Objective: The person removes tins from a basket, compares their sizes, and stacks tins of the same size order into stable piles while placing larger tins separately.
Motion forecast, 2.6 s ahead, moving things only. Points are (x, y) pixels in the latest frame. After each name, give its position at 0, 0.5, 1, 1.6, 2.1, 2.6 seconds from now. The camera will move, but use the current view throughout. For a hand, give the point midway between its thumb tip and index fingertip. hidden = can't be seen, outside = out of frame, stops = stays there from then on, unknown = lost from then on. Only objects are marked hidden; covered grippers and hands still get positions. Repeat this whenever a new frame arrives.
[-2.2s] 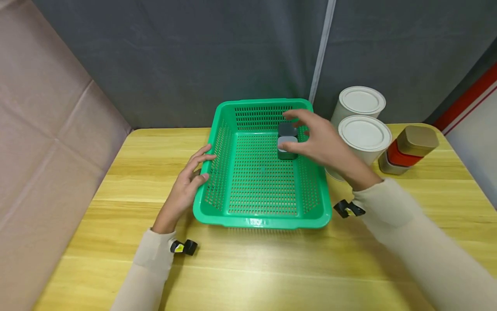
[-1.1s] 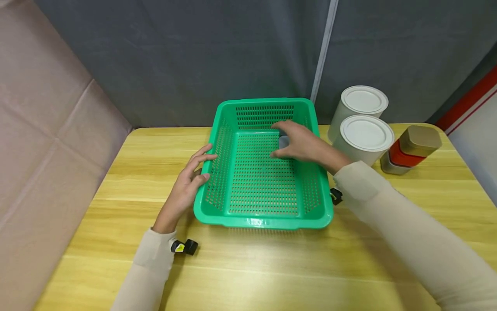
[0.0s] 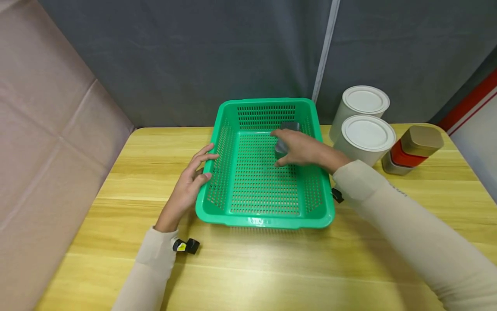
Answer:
small silver square tin: (281, 149) (280, 151) (278, 157) (278, 164) (274, 158) (276, 149)
right hand: (273, 148) (274, 149) (275, 154) (275, 161) (271, 156) (274, 147)

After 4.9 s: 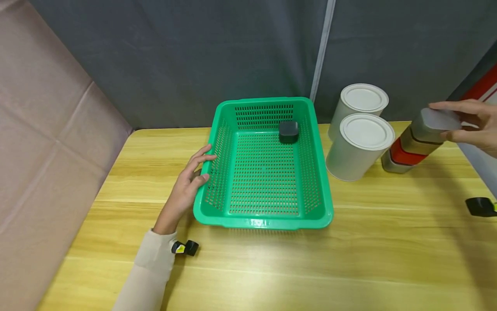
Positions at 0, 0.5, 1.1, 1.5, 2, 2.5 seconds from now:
right hand: (438, 114) (439, 114) (448, 88) (378, 79) (299, 86) (280, 92)

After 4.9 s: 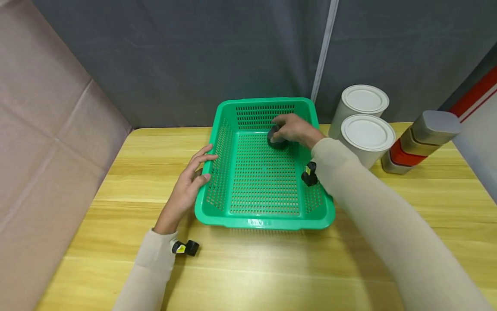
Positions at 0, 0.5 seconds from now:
right hand: (272, 129) (267, 140)

